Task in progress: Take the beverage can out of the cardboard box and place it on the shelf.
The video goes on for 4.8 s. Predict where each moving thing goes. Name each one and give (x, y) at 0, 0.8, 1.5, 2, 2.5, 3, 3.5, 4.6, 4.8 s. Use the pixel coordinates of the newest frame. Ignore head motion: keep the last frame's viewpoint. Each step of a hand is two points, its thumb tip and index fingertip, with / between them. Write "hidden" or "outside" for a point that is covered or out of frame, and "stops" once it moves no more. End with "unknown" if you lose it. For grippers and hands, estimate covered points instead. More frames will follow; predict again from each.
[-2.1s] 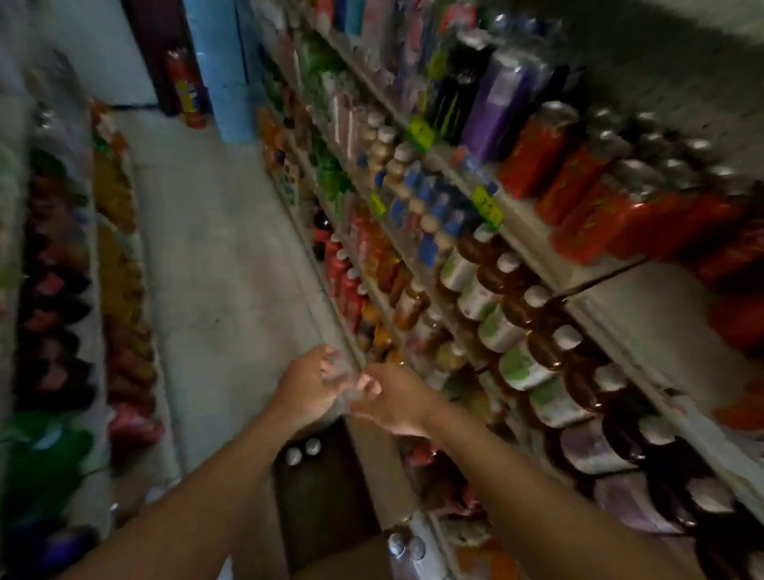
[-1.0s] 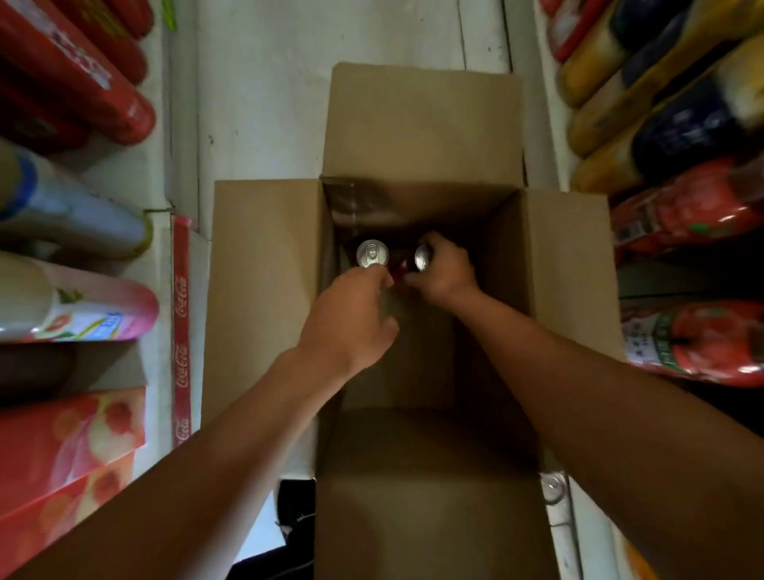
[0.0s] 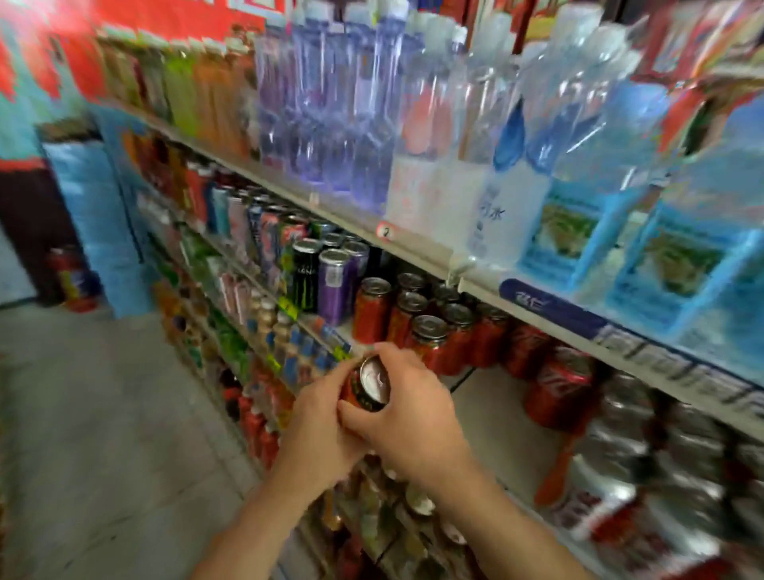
red can with yellow lettering: (368, 385) (381, 327) (392, 337) stops
red can with yellow lettering: outside outside outside outside outside outside outside outside (287, 527)
red can with yellow lettering: (426, 341) (420, 351) (431, 359) (424, 355) (429, 348) stops
left hand: (390, 429)/(387, 373) (409, 342)/(382, 305) (418, 352)/(393, 315) (401, 371)/(386, 320) (380, 394)/(371, 350) (289, 548)/(286, 528) outside outside outside/(285, 523)
right hand: (337, 405)/(358, 360) (404, 350)/(429, 320) (417, 357)/(438, 326) (410, 357)/(436, 318) (407, 374)/(432, 337) outside/(301, 578) outside outside (269, 559)/(279, 488)

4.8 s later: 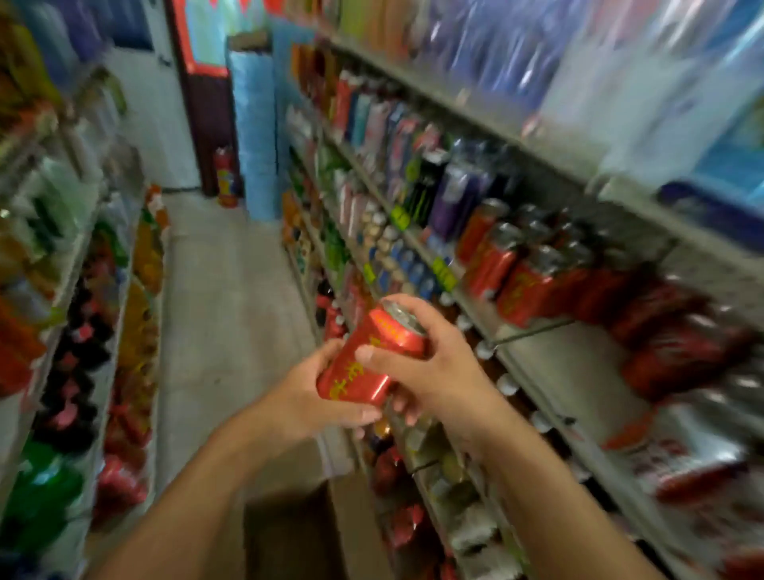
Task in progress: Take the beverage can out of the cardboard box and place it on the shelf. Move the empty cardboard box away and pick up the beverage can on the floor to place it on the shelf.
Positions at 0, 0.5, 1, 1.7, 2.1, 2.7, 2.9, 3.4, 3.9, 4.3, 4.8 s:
open cardboard box: (304, 536) (304, 536) (304, 536) (304, 536) (304, 536) (304, 536) (304, 536) (266, 557) (235, 520) stops
red can with yellow lettering: (372, 355) (561, 300) (589, 304) (600, 311) (605, 305) hidden hidden hidden hidden hidden hidden
left hand: (381, 435)/(367, 361) (571, 368)/(571, 295) (559, 330)/(547, 288) (576, 346)/(562, 304) (537, 333)/(529, 298) (319, 565)/(314, 558) outside outside outside outside outside/(390, 564)
right hand: (361, 355)/(378, 314) (525, 293)/(573, 267) (565, 290)/(602, 276) (595, 296)/(627, 283) (587, 263)/(605, 251) (346, 572)/(355, 578) outside outside outside outside outside/(389, 574)

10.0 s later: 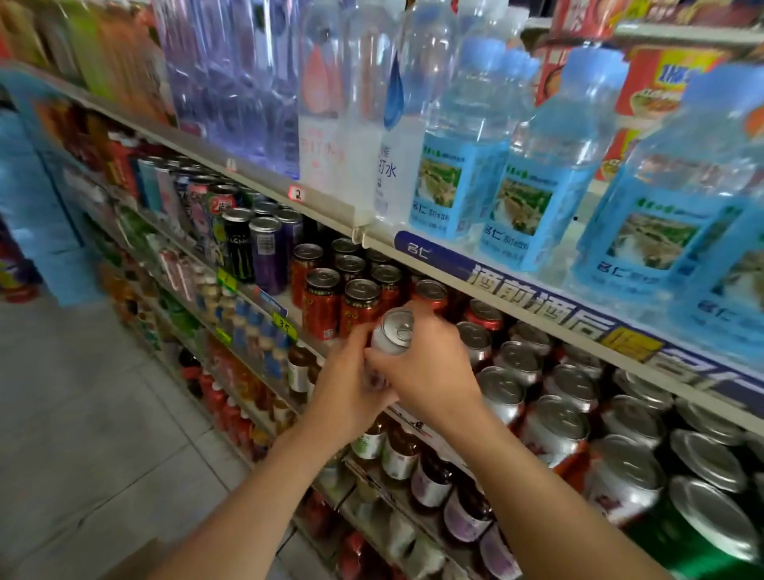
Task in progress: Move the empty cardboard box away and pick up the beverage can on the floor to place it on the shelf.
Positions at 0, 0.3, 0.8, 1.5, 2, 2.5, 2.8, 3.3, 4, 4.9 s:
silver and orange can: (389, 344) (401, 336) (405, 339) (409, 330) stops
silver and orange can: outside outside outside outside outside outside outside outside (393, 443) (437, 372)
left hand: (410, 388)/(393, 338) (423, 370)/(401, 326) (417, 363)/(404, 328) (318, 421)/(319, 419) outside outside outside outside (443, 494)/(390, 423) (463, 417)/(442, 362)
right hand: (367, 353)/(392, 321) (376, 349)/(398, 320) (390, 334)/(410, 309) (311, 405)/(323, 419) outside outside outside outside (370, 465)/(397, 418) (421, 383)/(436, 343)

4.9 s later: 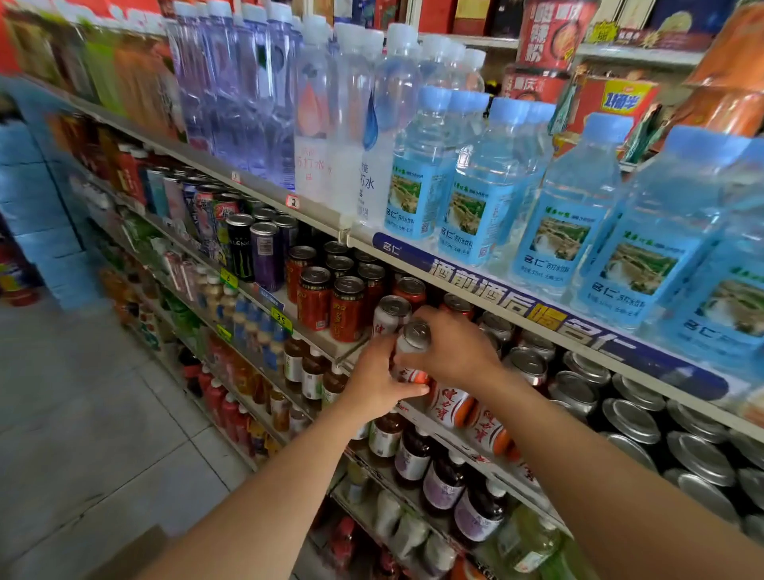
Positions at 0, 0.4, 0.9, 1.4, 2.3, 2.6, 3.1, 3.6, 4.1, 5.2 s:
red Coca-Cola can: outside outside outside outside outside outside (269, 473) (337, 352) (355, 333) (377, 333)
left hand: (432, 390)/(416, 345) (428, 395)/(413, 356) (428, 399)/(414, 355) (304, 500)/(294, 492) outside outside (289, 501)/(275, 462) (350, 398)/(334, 349) (384, 359)/(358, 321) (398, 358)/(378, 331)
right hand: (395, 359)/(409, 327) (397, 369)/(406, 339) (400, 363)/(409, 328) (311, 513)/(312, 508) outside outside (254, 499)/(265, 443) (311, 369)/(334, 331) (390, 346)/(380, 302) (399, 317)/(405, 299)

